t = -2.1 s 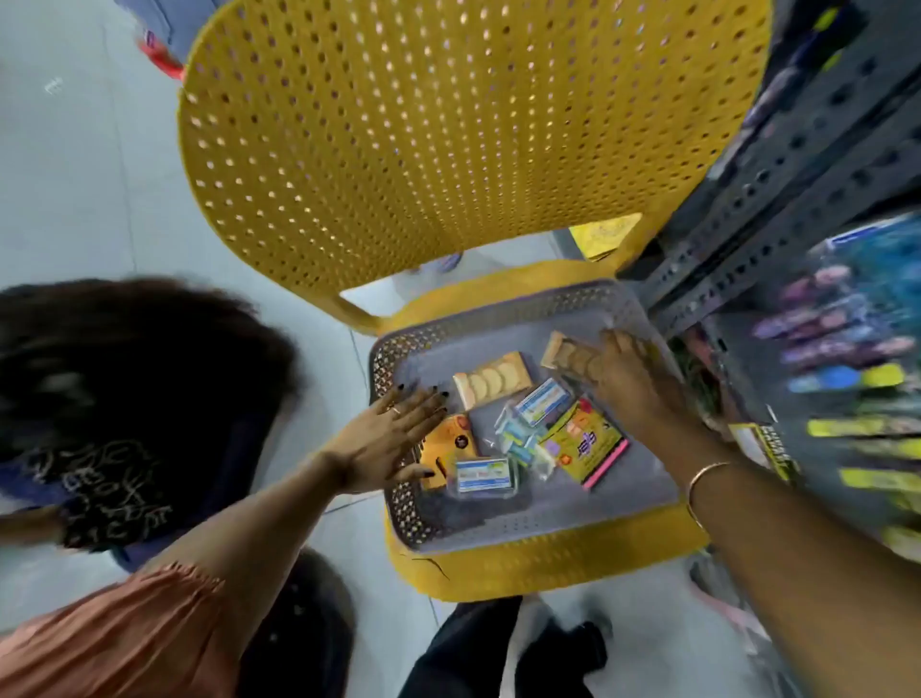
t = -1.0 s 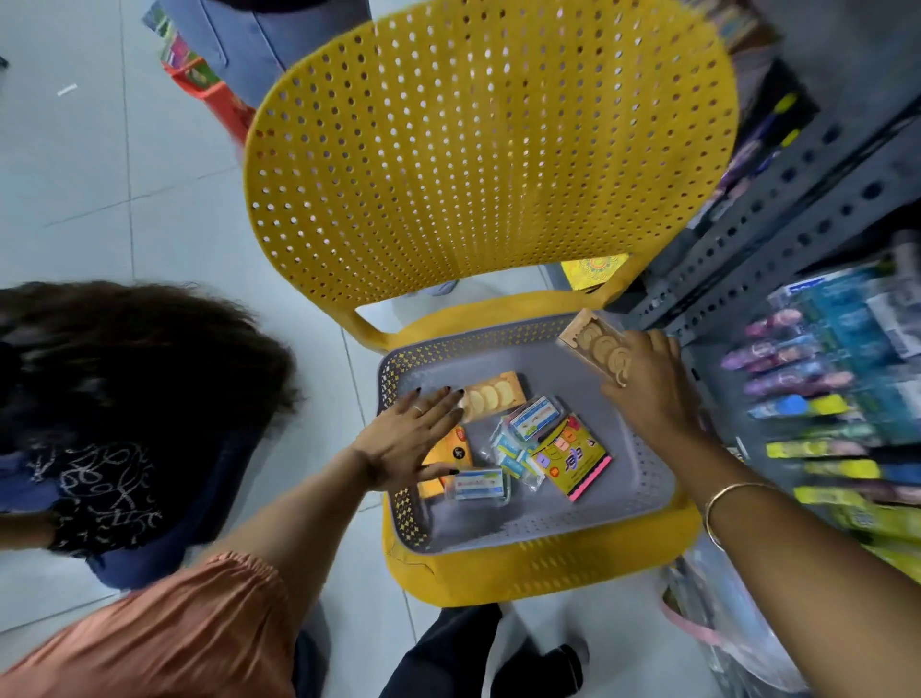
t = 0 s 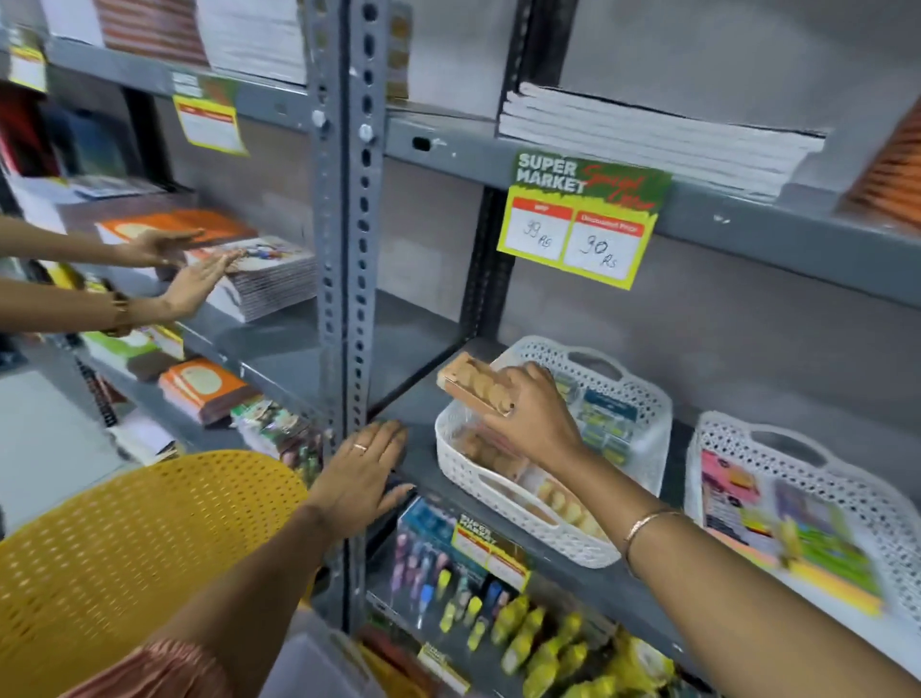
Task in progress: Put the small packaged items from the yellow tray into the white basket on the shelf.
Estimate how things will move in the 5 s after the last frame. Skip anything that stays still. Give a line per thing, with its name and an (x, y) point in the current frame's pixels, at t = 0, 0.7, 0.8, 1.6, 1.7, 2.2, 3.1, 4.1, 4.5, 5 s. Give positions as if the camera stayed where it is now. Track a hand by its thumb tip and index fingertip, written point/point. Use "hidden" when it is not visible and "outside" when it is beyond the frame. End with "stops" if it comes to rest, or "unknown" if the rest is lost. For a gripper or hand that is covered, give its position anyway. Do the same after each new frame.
brown biscuit-shaped eraser pack: (478, 386) (493, 447) stops
yellow biscuit-shaped eraser pack: outside outside outside outside outside outside outside (381, 393) (566, 444) (564, 491)
left hand: (420, 474)/(393, 445) (445, 477)/(430, 430) (445, 478)/(431, 428) (385, 518)/(375, 472) (337, 552)/(328, 510) outside outside (372, 523)/(355, 474) (431, 505)/(423, 430) (432, 502)/(426, 432)
right hand: (480, 416)/(499, 383) (489, 477)/(507, 438) (489, 478)/(508, 439) (409, 435)/(416, 407) (367, 476)/(370, 447) outside/(242, 679) outside (380, 414)/(389, 384) (560, 458)/(577, 428) (551, 514)/(570, 463)

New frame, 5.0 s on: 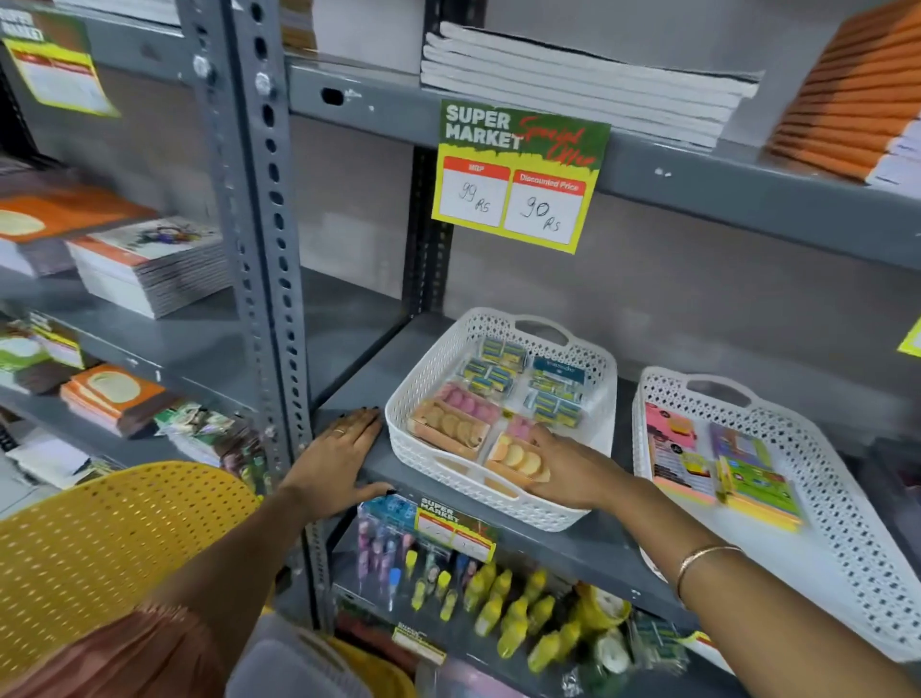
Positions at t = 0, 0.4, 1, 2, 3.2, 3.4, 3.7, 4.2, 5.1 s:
yellow and pink sticky note pack: outside outside outside outside (277, 689) (262, 618) (319, 456) (675, 378) (703, 537)
left hand: (390, 489)/(376, 418) (392, 487)/(378, 414) (386, 491)/(374, 424) outside outside outside (315, 591)/(282, 554) (640, 523)/(613, 449) (673, 577)/(608, 524)
right hand: (511, 485)/(525, 432) (518, 487)/(530, 433) (481, 422)/(492, 403) outside outside/(279, 646) (279, 653)/(272, 573) (328, 500)/(336, 415) (667, 418)/(694, 362) (701, 569)/(700, 498)

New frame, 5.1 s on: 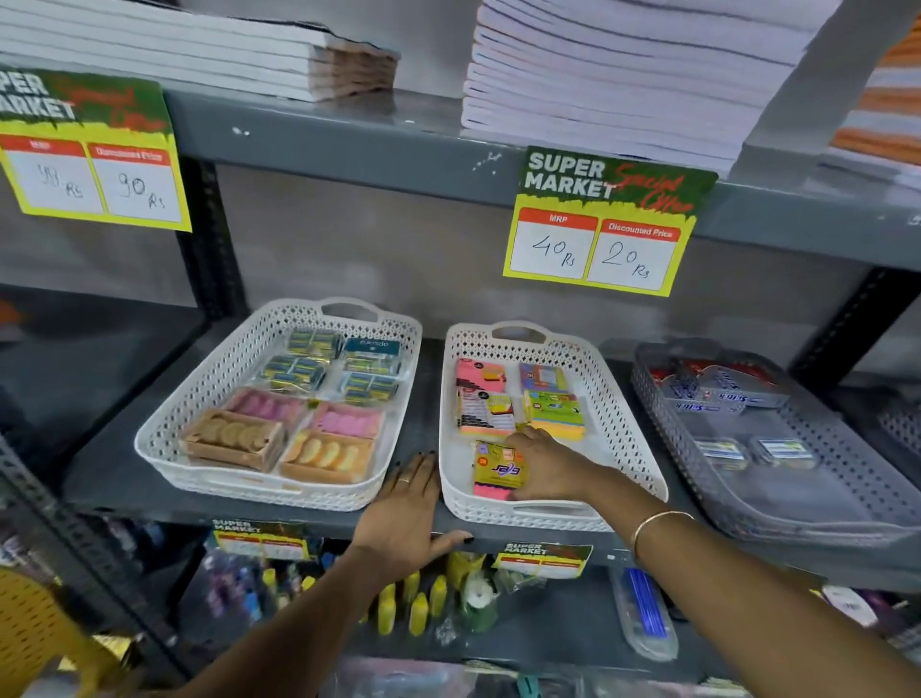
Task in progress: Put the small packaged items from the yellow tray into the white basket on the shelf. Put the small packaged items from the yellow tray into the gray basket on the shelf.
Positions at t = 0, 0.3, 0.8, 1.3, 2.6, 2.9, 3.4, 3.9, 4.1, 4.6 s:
clear plastic box with blue label: hidden hidden hidden hidden outside outside outside (114, 401) (305, 348) (706, 398)
left hand: (469, 514)/(427, 483) (469, 516)/(425, 493) (470, 532)/(440, 453) (406, 603)/(394, 538) outside outside outside (143, 533)/(104, 486) (280, 469)/(243, 420) (706, 505)/(662, 441)
right hand: (504, 497)/(503, 434) (502, 496)/(494, 441) (503, 496)/(491, 442) (391, 403)/(402, 370) outside outside outside (167, 420)/(162, 367) (332, 376)/(329, 325) (700, 414)/(699, 374)

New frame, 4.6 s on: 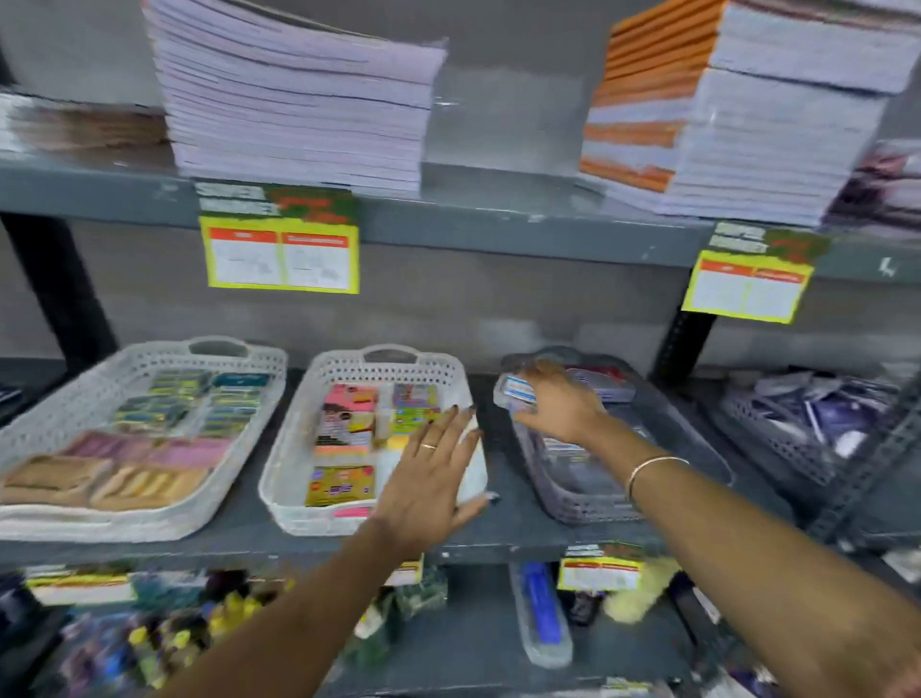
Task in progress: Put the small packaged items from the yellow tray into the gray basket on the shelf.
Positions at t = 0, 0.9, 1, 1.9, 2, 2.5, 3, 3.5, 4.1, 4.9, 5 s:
clear plastic box with blue label: (517, 391) (583, 473) (581, 476) (583, 477) (582, 476) (590, 478) stops
left hand: (498, 485)/(471, 434) (557, 535)/(529, 481) (559, 535)/(530, 481) (558, 535)/(530, 481) (558, 536)/(530, 481) (543, 554)/(526, 505) (239, 657)/(225, 602) outside outside outside outside
right hand: (518, 408)/(521, 372) (590, 488)/(574, 458) (591, 490)/(575, 460) (594, 493)/(568, 460) (593, 492)/(568, 460) (535, 432)/(534, 408) (188, 448)/(198, 416) outside outside outside outside

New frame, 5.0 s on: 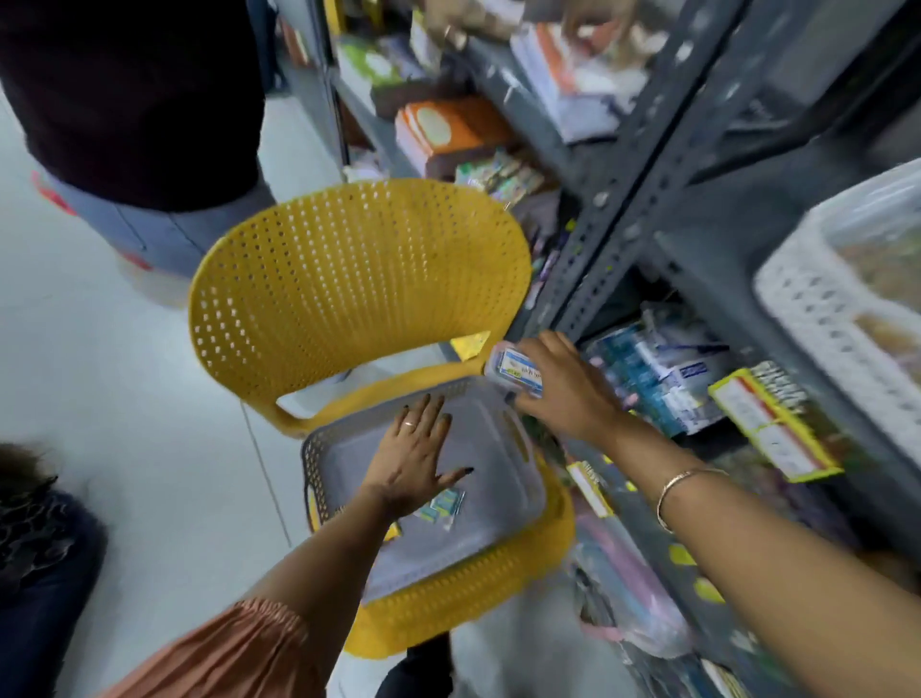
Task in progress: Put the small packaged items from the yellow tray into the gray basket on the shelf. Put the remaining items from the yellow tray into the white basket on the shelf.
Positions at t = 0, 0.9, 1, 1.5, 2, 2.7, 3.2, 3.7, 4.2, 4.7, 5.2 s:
clear plastic box with blue label: (517, 370) outside hidden hidden outside outside hidden hidden hidden hidden hidden
clear bag of blue-green erasers: (440, 507) (440, 507) (440, 507) (440, 507) (440, 507) (440, 507) (440, 507) (440, 507) (440, 507) (425, 489) (494, 394)
left hand: (471, 458)/(438, 426) outside outside outside outside outside outside (609, 551)/(575, 471) (439, 564)/(405, 531) (432, 567)/(401, 532) (463, 499)/(426, 457)
right hand: (520, 394)/(518, 356) outside unknown

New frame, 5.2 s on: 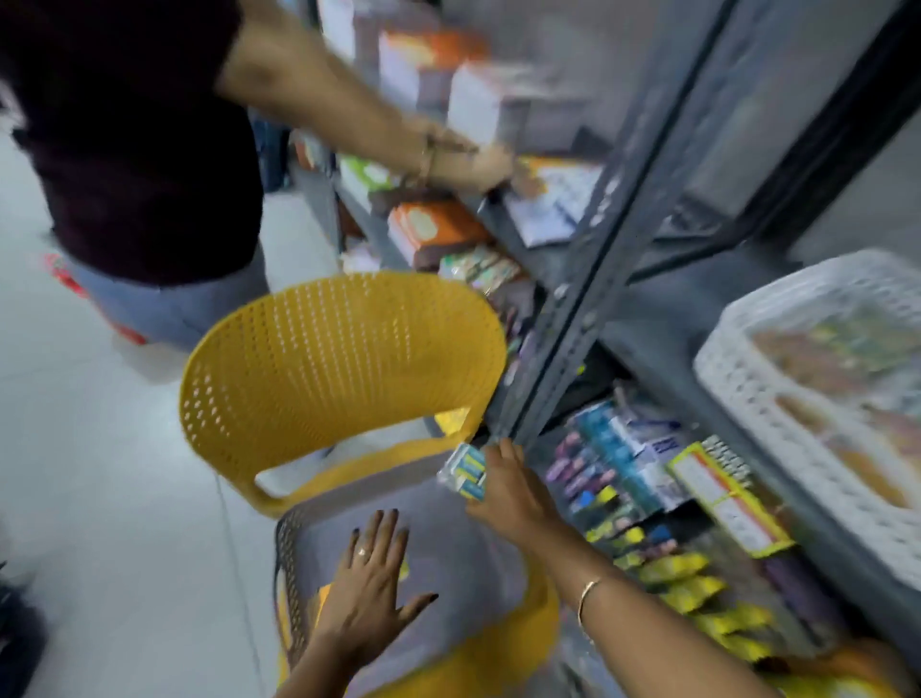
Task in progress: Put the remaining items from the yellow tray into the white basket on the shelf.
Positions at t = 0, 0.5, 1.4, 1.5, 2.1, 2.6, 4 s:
clear bag of blue-green erasers: (466, 472) (707, 300) outside outside outside outside outside
orange sticky note pack: (322, 602) (322, 602) (322, 602) (322, 602) (322, 602) (322, 602) (347, 597)
left hand: (436, 583)/(400, 539) (618, 426)/(567, 386) (690, 402)/(655, 343) (689, 403)/(658, 342) (692, 402)/(669, 338) (502, 435)/(486, 375) (330, 603)/(325, 561)
right hand: (467, 500)/(483, 458) (706, 340)/(740, 309) outside outside outside (600, 314)/(606, 306) (338, 653)/(373, 584)

